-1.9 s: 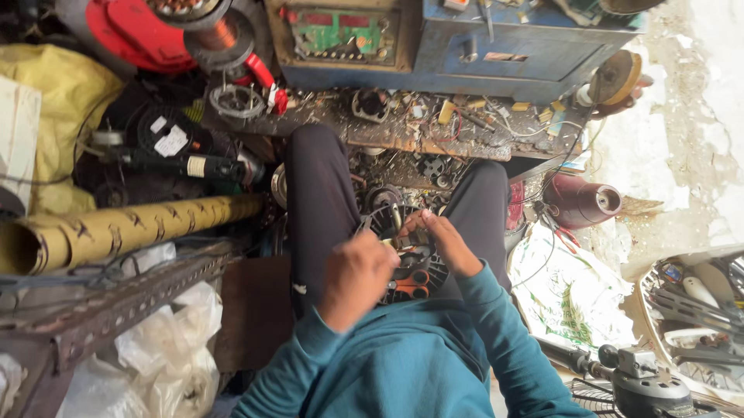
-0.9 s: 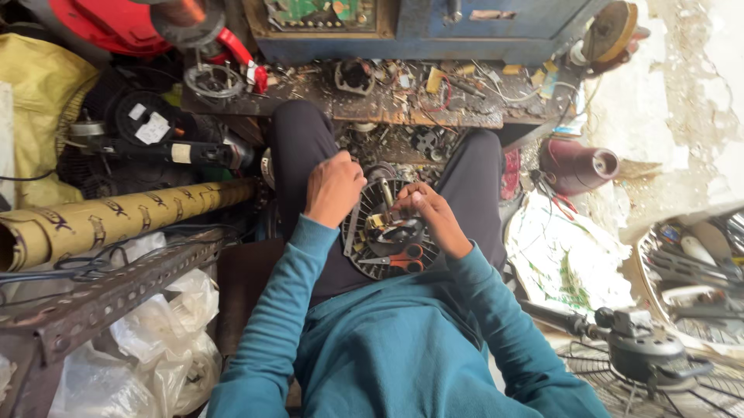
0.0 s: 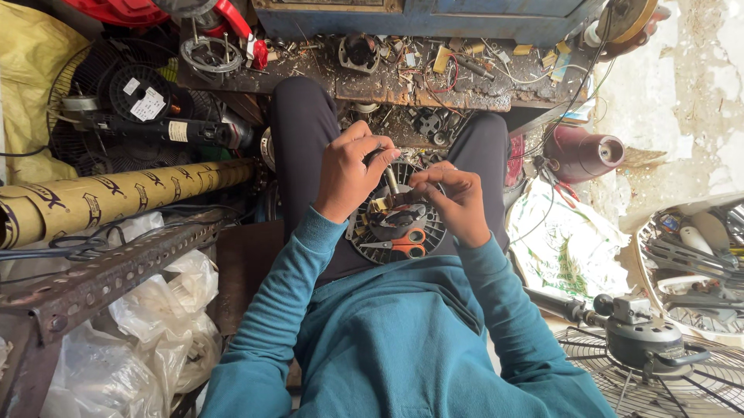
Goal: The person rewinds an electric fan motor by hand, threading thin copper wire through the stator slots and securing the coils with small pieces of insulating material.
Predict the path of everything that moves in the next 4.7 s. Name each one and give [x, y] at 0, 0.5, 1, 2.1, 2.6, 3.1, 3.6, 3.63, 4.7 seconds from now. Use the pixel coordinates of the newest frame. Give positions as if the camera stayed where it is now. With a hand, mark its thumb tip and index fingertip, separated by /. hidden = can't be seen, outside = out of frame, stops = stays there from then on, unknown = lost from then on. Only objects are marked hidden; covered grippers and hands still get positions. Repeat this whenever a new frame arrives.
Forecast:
thin copper wire: [405, 167] [409, 184] [408, 178] [413, 174] [304, 110] [281, 129] [331, 145] [332, 142] [388, 153]
left hand: [398, 150]/[389, 146] [406, 157]/[397, 151] [404, 148]/[394, 145] [408, 139]/[397, 136] [357, 151]/[349, 154] [342, 157]/[330, 164] [398, 266]/[396, 258] [396, 262]/[392, 255] [382, 152]/[373, 153]
right hand: [420, 186]/[414, 179] [422, 211]/[418, 207] [422, 207]/[420, 207] [430, 210]/[430, 203] [423, 207]/[418, 203] [424, 154]/[398, 165] [412, 224]/[396, 210] [409, 225]/[398, 211] [424, 153]/[401, 170]

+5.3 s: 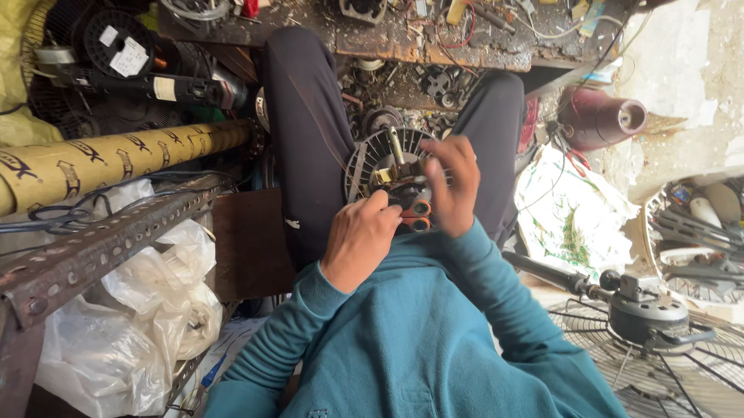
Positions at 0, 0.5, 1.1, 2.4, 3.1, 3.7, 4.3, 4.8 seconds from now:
thin copper wire: [327, 139] [422, 163] [326, 131] [401, 143] [332, 130] [415, 144] [337, 117] [372, 120]
left hand: [401, 219]/[397, 216] [419, 137]/[410, 139] [393, 190]/[380, 195] [389, 135]/[380, 136] [399, 225]/[396, 221] [387, 125]/[379, 126] [418, 215]/[417, 213] [424, 166]/[424, 163]
right hand: [423, 164]/[417, 166] [418, 192]/[415, 192] [434, 143]/[409, 164] [432, 165]/[422, 161] [408, 212]/[408, 198] [448, 166]/[447, 165] [444, 151]/[435, 136] [427, 185]/[432, 187]

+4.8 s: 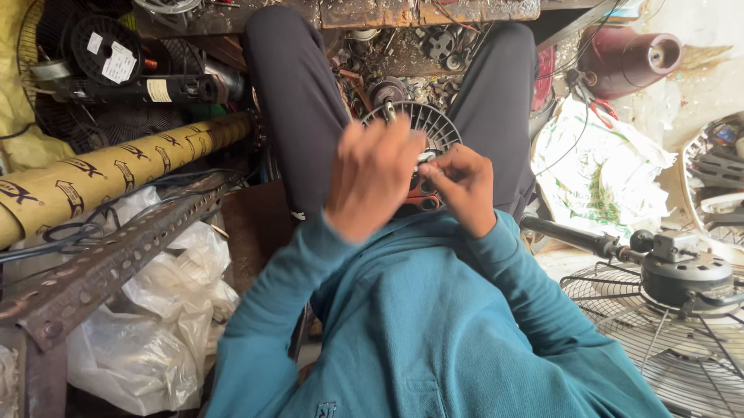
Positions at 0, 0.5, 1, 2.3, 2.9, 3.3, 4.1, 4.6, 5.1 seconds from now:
thin copper wire: [355, 107] [395, 122] [317, 94] [316, 123] [420, 146] [260, 64] [333, 115] [420, 154] [302, 118]
left hand: [413, 151]/[412, 147] [383, 111]/[370, 114] [407, 190]/[404, 193] [409, 203]/[407, 195] [420, 116]/[407, 119] [362, 128]/[357, 129] [404, 187]/[399, 190] [383, 107]/[375, 110] [391, 191]/[377, 198]
right hand: [422, 168]/[428, 170] [437, 124]/[418, 135] [427, 122]/[413, 120] [423, 124]/[419, 114] [421, 174]/[422, 177] [432, 107]/[399, 130] [415, 192]/[413, 183] [450, 139]/[439, 147] [426, 112]/[401, 137]

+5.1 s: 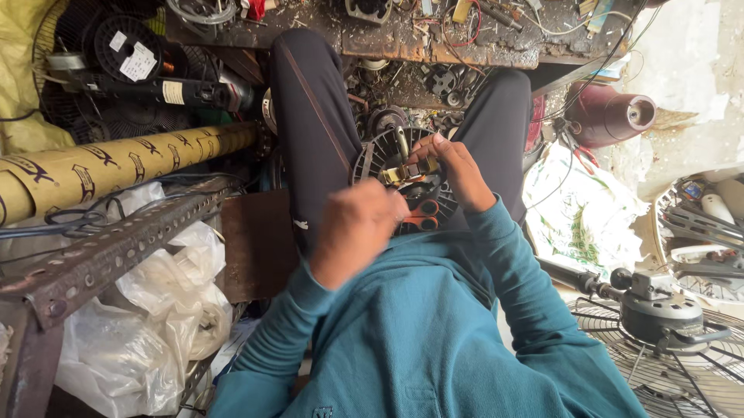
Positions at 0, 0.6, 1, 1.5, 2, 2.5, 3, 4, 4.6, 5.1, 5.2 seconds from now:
thin copper wire: [328, 130] [362, 121] [342, 112] [427, 177] [436, 161] [437, 166] [431, 155] [438, 172] [445, 189] [369, 121] [367, 117]
left hand: [404, 204]/[390, 209] [424, 241]/[416, 238] [419, 240]/[408, 240] [414, 148]/[408, 144] [443, 153]/[436, 148] [438, 162]/[428, 153] [422, 154]/[414, 149] [421, 182]/[418, 173] [420, 192]/[418, 187] [417, 186]/[417, 177] [418, 186]/[416, 177]
right hand: [439, 135]/[413, 156] [421, 219]/[420, 199] [420, 222]/[413, 202] [452, 176]/[447, 180] [426, 167]/[423, 154] [443, 165]/[443, 158] [447, 159]/[443, 151] [450, 176]/[451, 173] [462, 191]/[462, 188] [446, 198]/[442, 194] [448, 200]/[443, 196]

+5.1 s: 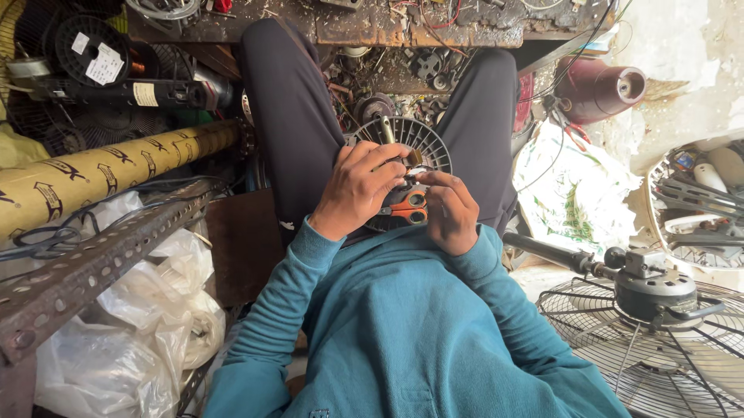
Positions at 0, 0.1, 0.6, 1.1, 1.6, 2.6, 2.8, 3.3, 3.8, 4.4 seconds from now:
thin copper wire: [349, 116] [347, 112] [353, 114] [351, 120] [316, 120] [365, 80] [356, 80] [363, 88] [361, 77] [354, 82]
left hand: [402, 182]/[401, 173] [403, 182]/[401, 173] [399, 183]/[397, 176] [403, 193]/[396, 187] [396, 223]/[389, 214] [398, 164]/[398, 161] [398, 167]/[401, 163] [400, 166]/[401, 162] [405, 166]/[404, 161] [407, 147]/[403, 143]
right hand: [433, 192]/[428, 189] [435, 194]/[430, 191] [426, 199]/[423, 196] [444, 183]/[437, 183] [415, 155]/[419, 151] [423, 146]/[430, 143] [423, 154]/[429, 146] [428, 160]/[431, 156] [427, 152]/[432, 143] [420, 110]/[425, 108]

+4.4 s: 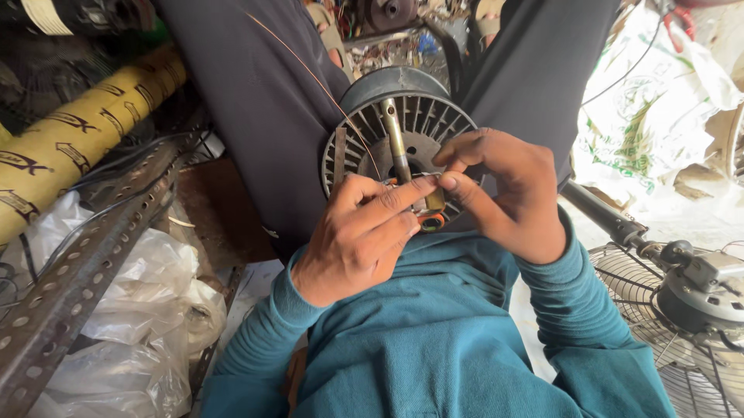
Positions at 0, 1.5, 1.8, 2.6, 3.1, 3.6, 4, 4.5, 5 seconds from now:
thin copper wire: [339, 110] [326, 108] [332, 113] [349, 145] [331, 149] [287, 218] [437, 240] [423, 243] [378, 197]
left hand: [418, 224]/[414, 218] [412, 225]/[412, 222] [416, 230]/[415, 224] [406, 251]/[412, 246] [410, 250]/[410, 246] [391, 315]/[383, 316] [445, 228]/[429, 224] [424, 240]/[404, 237] [425, 312]/[417, 295]
right hand: [443, 175]/[452, 171] [467, 217]/[480, 221] [483, 224]/[501, 229] [458, 250]/[468, 245] [470, 248]/[476, 242] [440, 262]/[443, 258] [437, 265]/[440, 255] [433, 278]/[433, 276] [457, 257]/[463, 230]

